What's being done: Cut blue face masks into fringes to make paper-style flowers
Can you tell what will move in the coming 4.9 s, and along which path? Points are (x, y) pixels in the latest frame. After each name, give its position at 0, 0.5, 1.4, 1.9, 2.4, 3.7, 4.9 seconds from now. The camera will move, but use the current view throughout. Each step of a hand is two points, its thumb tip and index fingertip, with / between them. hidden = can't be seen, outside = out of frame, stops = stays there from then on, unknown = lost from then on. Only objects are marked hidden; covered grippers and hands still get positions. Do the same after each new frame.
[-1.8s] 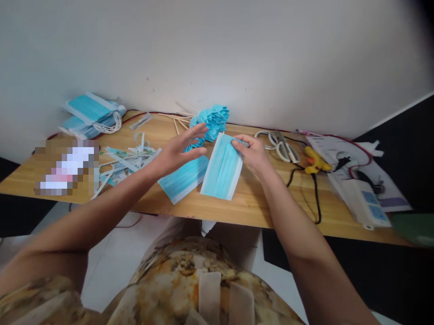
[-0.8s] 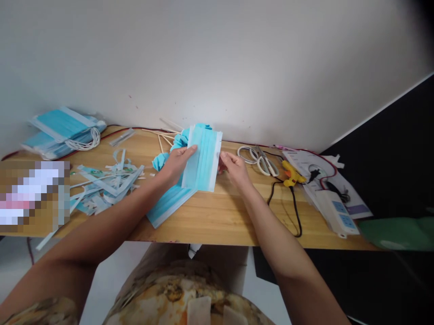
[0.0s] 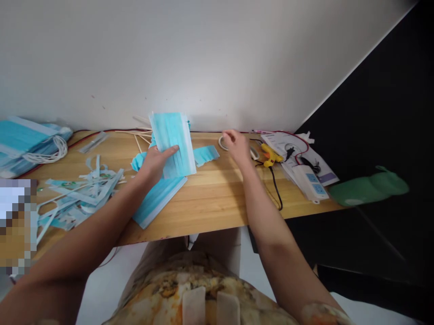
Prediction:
blue face mask without ear loops: (173, 144) (165, 139) (179, 160) (174, 177) stops
small folded blue mask piece: (205, 154) (205, 154) (211, 163) (207, 142) (194, 138) (204, 160) (199, 151)
left hand: (181, 145)/(177, 143) (171, 137)/(171, 135) (184, 159)/(182, 160) (199, 149)/(198, 135) (192, 126)/(190, 132) (210, 161)/(205, 164) (200, 147)/(197, 150)
right hand: (224, 135)/(221, 136) (242, 145)/(244, 144) (210, 156)/(211, 155) (212, 138)/(210, 126) (198, 147)/(197, 135) (209, 142)/(208, 143) (200, 152)/(200, 151)

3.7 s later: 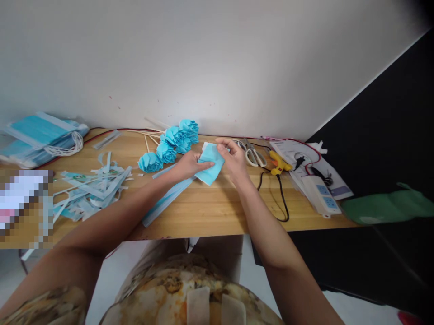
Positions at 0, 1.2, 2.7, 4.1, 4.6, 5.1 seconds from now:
small folded blue mask piece: (210, 163) (205, 154) (214, 157) stops
left hand: (216, 165)/(211, 167) (207, 150)/(204, 153) (60, 127)/(62, 127) (68, 132)/(64, 136) (55, 127)/(54, 131) (63, 125)/(72, 126)
right hand: (216, 146)/(215, 146) (207, 155)/(206, 153) (225, 148)/(223, 141) (146, 137)/(138, 134) (73, 131)/(69, 133) (65, 129)/(66, 134)

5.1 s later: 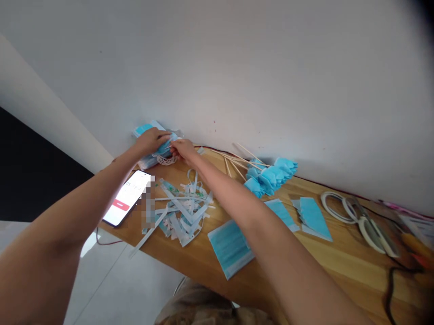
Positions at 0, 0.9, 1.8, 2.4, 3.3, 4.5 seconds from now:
bundle of thin white strips: (201, 151) (201, 151) (201, 151) (201, 151) (204, 141) (306, 208)
white elastic ear loop: hidden (172, 141) (184, 170) (325, 199) (318, 208) (319, 216)
left hand: (169, 137)/(171, 137) (172, 141)/(171, 139) (171, 139)/(170, 137) (197, 146)/(188, 146) (207, 147)/(208, 153) (325, 238)/(302, 232)
right hand: (170, 142)/(171, 147) (172, 140)/(171, 140) (194, 175)/(195, 179) (326, 187)/(305, 174) (331, 190)/(306, 177) (307, 195)/(292, 182)

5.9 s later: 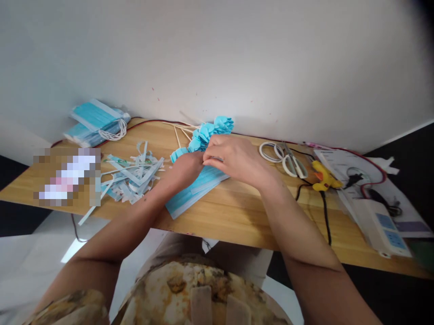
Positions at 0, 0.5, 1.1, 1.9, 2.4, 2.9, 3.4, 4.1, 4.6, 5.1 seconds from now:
bundle of thin white strips: (207, 147) (198, 141) (206, 148) (210, 159) (207, 155) (215, 162) (215, 164) (212, 161) (207, 158) (209, 155)
white elastic ear loop: (219, 155) (204, 152) (209, 155) (220, 166) (218, 166) (215, 173) (216, 175) (214, 172) (216, 165) (214, 163)
left hand: (207, 160)/(205, 166) (206, 145)/(202, 135) (213, 154)/(213, 151) (216, 159)/(213, 171) (214, 157)/(213, 159) (222, 163)/(215, 171) (221, 166)/(218, 173) (219, 162)/(214, 169) (216, 158)/(210, 164) (213, 156)/(216, 160)
right hand: (206, 158)/(208, 165) (205, 148)/(207, 153) (207, 158)/(211, 163) (222, 165)/(223, 172) (222, 165)/(222, 171) (229, 156)/(219, 143) (229, 160)/(213, 152) (226, 158)/(216, 145) (212, 167)/(211, 168) (217, 163)/(211, 158)

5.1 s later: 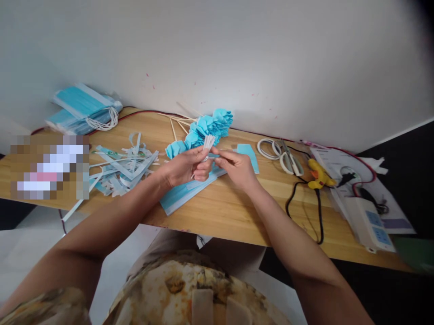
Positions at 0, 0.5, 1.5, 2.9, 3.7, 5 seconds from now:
bundle of thin white strips: (207, 149) (212, 157) (206, 147) (211, 149) (212, 149) (209, 147)
white elastic ear loop: (212, 158) (210, 166) (216, 155) (209, 153) (222, 154) (213, 154)
left hand: (212, 150)/(215, 154) (215, 162)/(218, 165) (210, 150)/(212, 131) (217, 155)/(208, 162) (215, 157)/(218, 155) (217, 155)/(211, 157)
right hand: (215, 158)/(209, 153) (210, 165)/(211, 169) (219, 154)/(220, 164) (213, 156)/(213, 153) (223, 153)/(224, 155) (217, 155)/(214, 159)

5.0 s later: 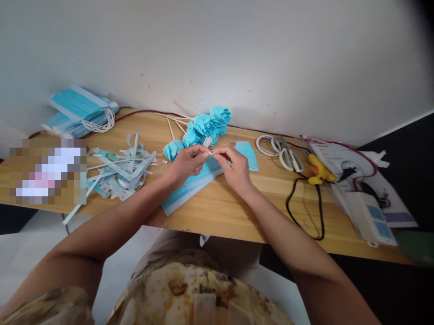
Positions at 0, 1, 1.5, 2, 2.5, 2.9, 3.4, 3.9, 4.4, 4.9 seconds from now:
bundle of thin white strips: (206, 146) (209, 148) (207, 147) (207, 144) (210, 144) (208, 144) (202, 144) (208, 153) (204, 161) (207, 166)
left hand: (215, 154)/(209, 156) (214, 155)/(211, 158) (213, 154)/(209, 157) (214, 152)/(211, 154) (214, 155)/(211, 154) (216, 153)/(207, 157) (204, 141)/(196, 148) (204, 143)/(202, 152) (197, 143)/(196, 149) (212, 151)/(205, 155)
right hand: (215, 154)/(212, 158) (217, 154)/(212, 156) (216, 156)/(211, 158) (214, 153)/(214, 158) (216, 153)/(215, 158) (212, 155)/(211, 160) (220, 149)/(216, 155) (224, 150)/(220, 157) (214, 153)/(212, 160) (208, 159)/(207, 163)

